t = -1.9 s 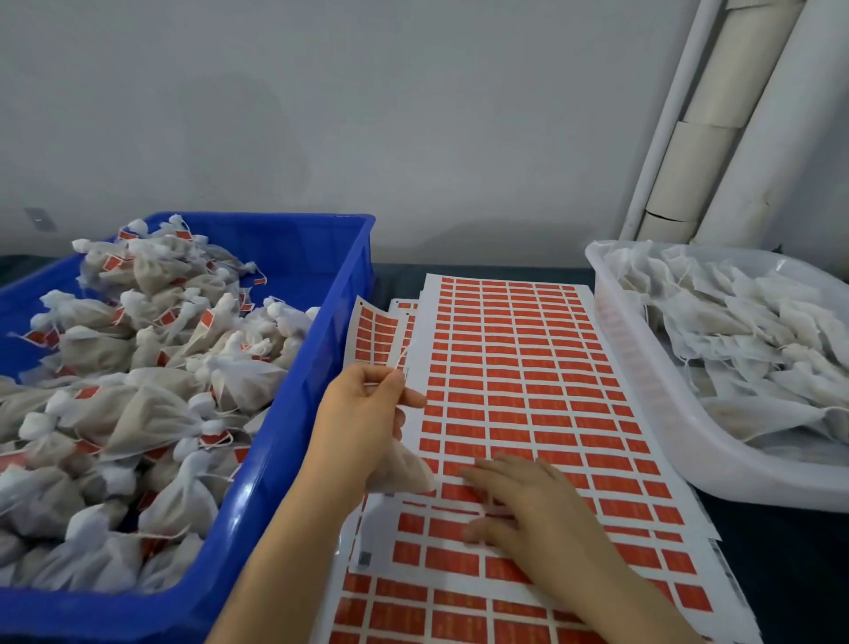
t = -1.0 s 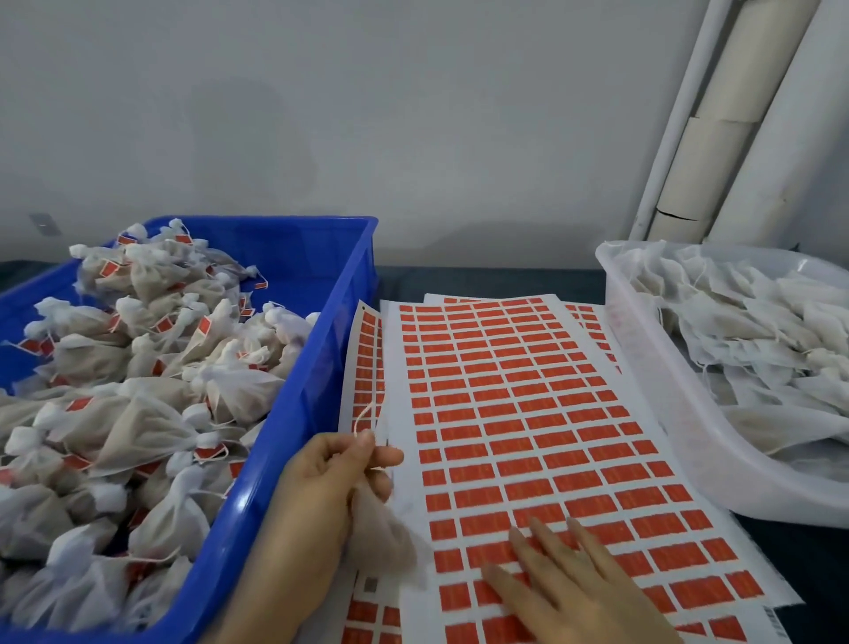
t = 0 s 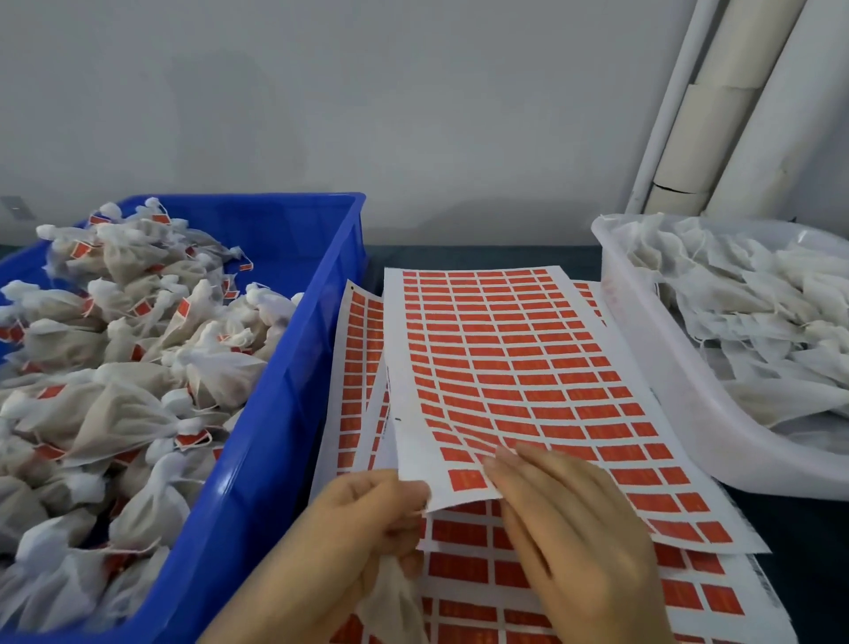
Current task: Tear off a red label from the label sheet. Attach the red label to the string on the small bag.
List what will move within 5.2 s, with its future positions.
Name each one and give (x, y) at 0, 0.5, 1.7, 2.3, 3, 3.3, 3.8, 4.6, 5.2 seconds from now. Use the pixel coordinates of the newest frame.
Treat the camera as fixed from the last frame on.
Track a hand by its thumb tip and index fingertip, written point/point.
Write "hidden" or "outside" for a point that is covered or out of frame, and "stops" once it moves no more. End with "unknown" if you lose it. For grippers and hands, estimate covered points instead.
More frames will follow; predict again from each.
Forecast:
small white drawstring bag: (393, 604) (419, 594) (436, 589) (440, 585) (406, 603) (352, 595) (360, 506) (501, 417) (489, 421)
sheet of red labels: (511, 382) (512, 381) (501, 386) (496, 386) (492, 386) (474, 378) stops
small red label: (478, 479) (477, 474) (480, 494) (487, 514) (515, 490) (584, 444) (596, 382) (505, 315) (497, 335)
left hand: (440, 495)/(461, 494) (450, 495)/(460, 463) (464, 497)/(469, 457) (456, 498)/(468, 453) (417, 514)/(421, 476) (325, 493)/(332, 497) (380, 433)/(411, 397) (497, 337)/(513, 339) (488, 338)/(506, 334)
right hand: (491, 491)/(486, 462) (487, 499)/(483, 473) (452, 511)/(473, 497) (483, 486)/(497, 507) (518, 476)/(517, 480) (592, 436)/(578, 453) (593, 384)/(601, 368) (516, 309)/(516, 288) (516, 332)/(506, 325)

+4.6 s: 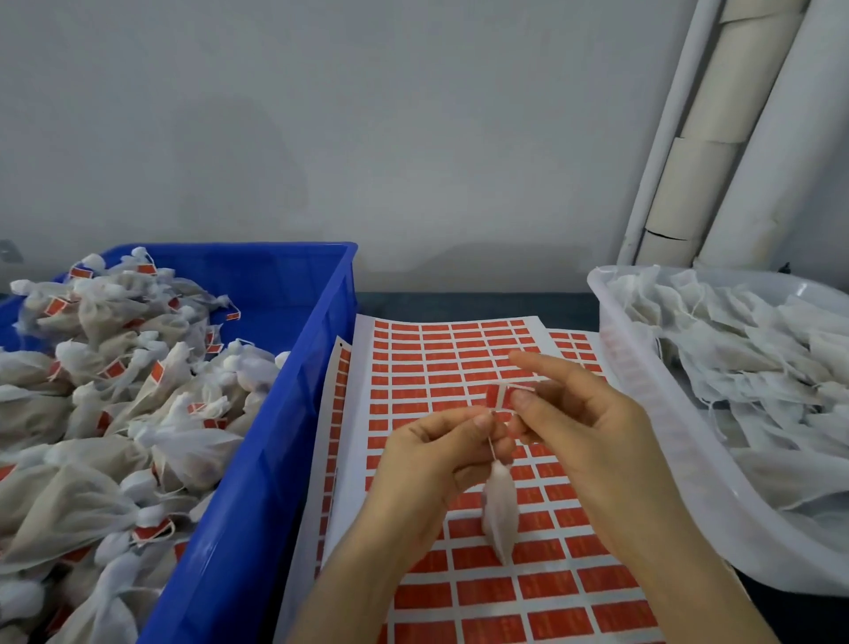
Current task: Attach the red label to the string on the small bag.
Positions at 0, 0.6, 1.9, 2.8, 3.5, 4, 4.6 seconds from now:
small white drawstring bag: (500, 511) (487, 514) (487, 511) (477, 516) (477, 496) (472, 500) (457, 503)
small red label: (501, 396) (494, 415) (497, 413) (485, 439) (495, 427) (497, 428) (472, 412)
left hand: (494, 417)/(510, 417) (483, 416)/(503, 411) (497, 427)/(510, 405) (474, 433)/(474, 402) (504, 439)/(496, 399) (493, 434)/(501, 412) (463, 413)/(479, 409)
right hand: (513, 389)/(513, 367) (515, 417)/(503, 406) (504, 420)/(506, 412) (496, 426)/(495, 418) (498, 409)/(503, 424) (503, 403)/(502, 396) (485, 423)/(482, 412)

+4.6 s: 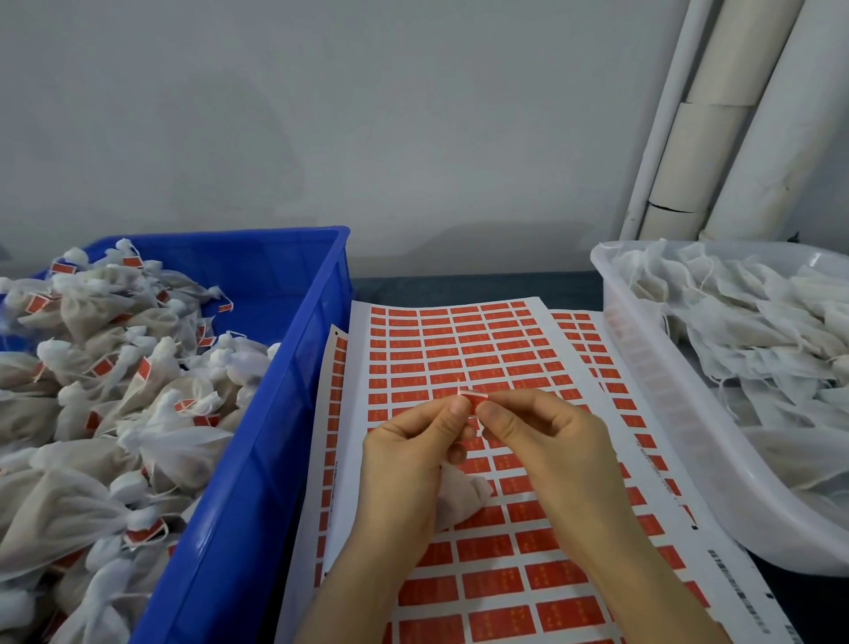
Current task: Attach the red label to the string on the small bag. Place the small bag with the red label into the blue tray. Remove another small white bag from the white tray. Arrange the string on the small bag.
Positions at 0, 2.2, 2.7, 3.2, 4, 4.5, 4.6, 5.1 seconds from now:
small white drawstring bag: (459, 497) hidden hidden hidden hidden (78, 547) stops
small white drawstring bag: (801, 454) (801, 454) (806, 454) (786, 437) (721, 333) (474, 466) (467, 466) (462, 475)
sheet of red labels: (468, 428) (468, 428) (468, 428) (474, 407) (484, 407) (476, 398) stops
small red label: (472, 401) hidden hidden hidden hidden (6, 530) stops
right hand: (487, 412)/(483, 400) outside/(756, 490) outside/(822, 433) (829, 409)/(829, 429) (787, 215)/(732, 228) (474, 371)/(453, 356) (480, 385)/(459, 381) (530, 351)/(530, 365)

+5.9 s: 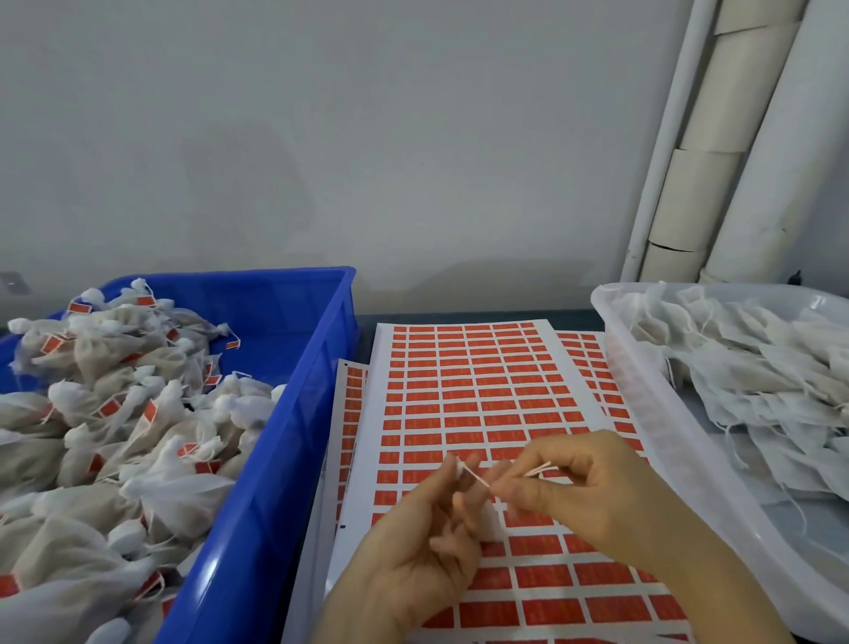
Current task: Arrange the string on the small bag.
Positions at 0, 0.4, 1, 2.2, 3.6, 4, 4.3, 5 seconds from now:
small white drawstring bag: (483, 518) (471, 508) (473, 522) (442, 474) (467, 520) (464, 561) (468, 579) (490, 550)
left hand: (459, 449)/(492, 458) (475, 486)/(471, 521) (461, 497)/(464, 517) (428, 449)/(436, 456) (453, 451)/(465, 461) (465, 468)/(471, 452) (473, 472)/(486, 465) (490, 490)/(494, 474)
right hand: (488, 477)/(479, 472) (498, 469)/(509, 484) (460, 475)/(460, 489) (452, 476)/(459, 482) (477, 443)/(465, 441) (451, 479)/(440, 478) (462, 491)/(450, 496) (488, 445)/(490, 473)

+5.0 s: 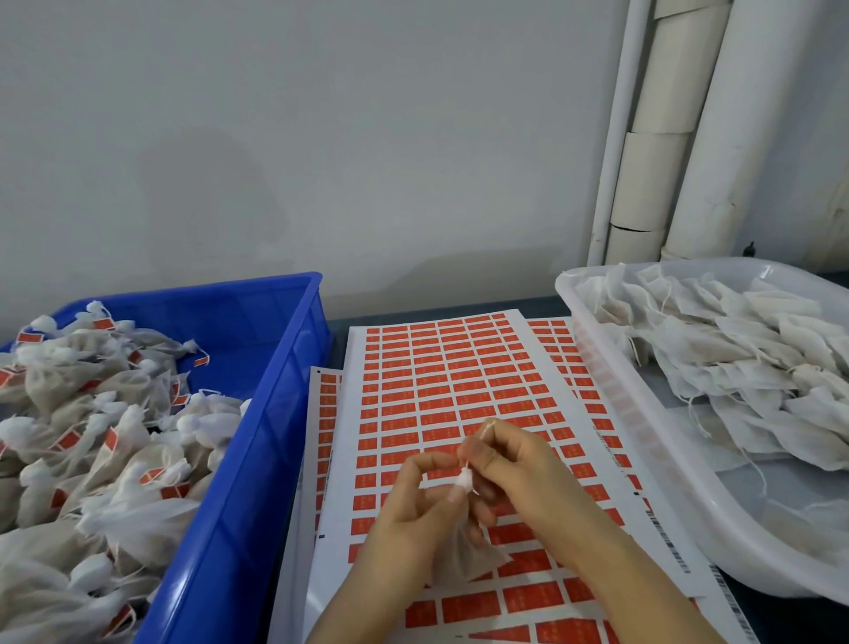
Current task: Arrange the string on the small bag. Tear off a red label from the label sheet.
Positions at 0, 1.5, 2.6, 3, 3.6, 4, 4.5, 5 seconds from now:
small white drawstring bag: (464, 542) (462, 555) (322, 480) (323, 494) hidden hidden hidden hidden
sheet of red labels: (459, 437) (459, 437) (500, 415) (502, 414) (495, 416) (489, 416) (488, 416) (480, 422)
small red label: hidden hidden (447, 525) (447, 525) (447, 525) (435, 478) (444, 481) (528, 410)
left hand: (464, 482)/(467, 466) (458, 484)/(482, 479) (388, 467)/(373, 471) (426, 512)/(392, 505) (407, 461)/(417, 461) (415, 469)/(426, 478) (414, 469)/(421, 483) (357, 439)/(362, 436)
right hand: (458, 438)/(462, 465) (457, 425)/(454, 443) (445, 494)/(475, 408) (464, 458)/(491, 394) (430, 467)/(428, 468) (419, 479)/(428, 488) (435, 471)/(433, 489) (533, 399)/(522, 419)

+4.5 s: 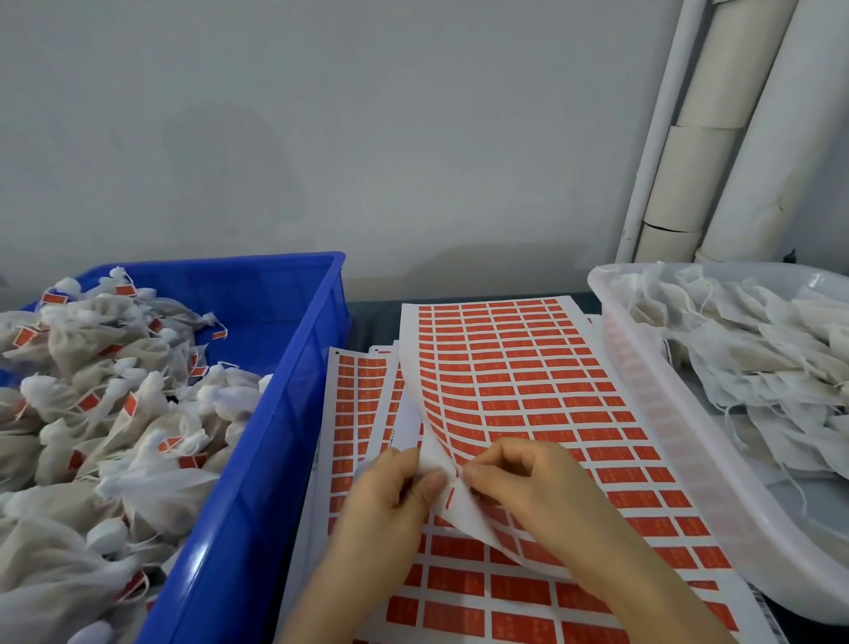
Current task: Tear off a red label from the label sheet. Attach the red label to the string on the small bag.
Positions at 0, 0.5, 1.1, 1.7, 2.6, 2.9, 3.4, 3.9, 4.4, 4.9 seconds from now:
small white drawstring bag: hidden hidden (361, 484) (370, 492) (450, 538) (455, 530) (451, 535) (457, 534) stops
small red label: (464, 473) (554, 407) (547, 385) (538, 398) (499, 411) (503, 410) (466, 428) (457, 433) (462, 432) (463, 428)
left hand: (437, 458)/(444, 473) (379, 423)/(384, 420) (351, 419)/(348, 411) (343, 402)/(344, 392) (442, 434)/(455, 428) (446, 436)/(460, 428) (456, 440)/(460, 413) (457, 441)/(465, 414) (457, 444)/(468, 416) (474, 444)/(479, 418)
right hand: (459, 461)/(456, 480) (564, 396)/(550, 416) (544, 398)/(552, 390) (543, 387)/(543, 387) (500, 395)/(495, 385) (507, 422)/(500, 381) (467, 430)/(477, 416) (473, 441)/(468, 420) (465, 427)/(472, 421) (466, 421)/(479, 411)

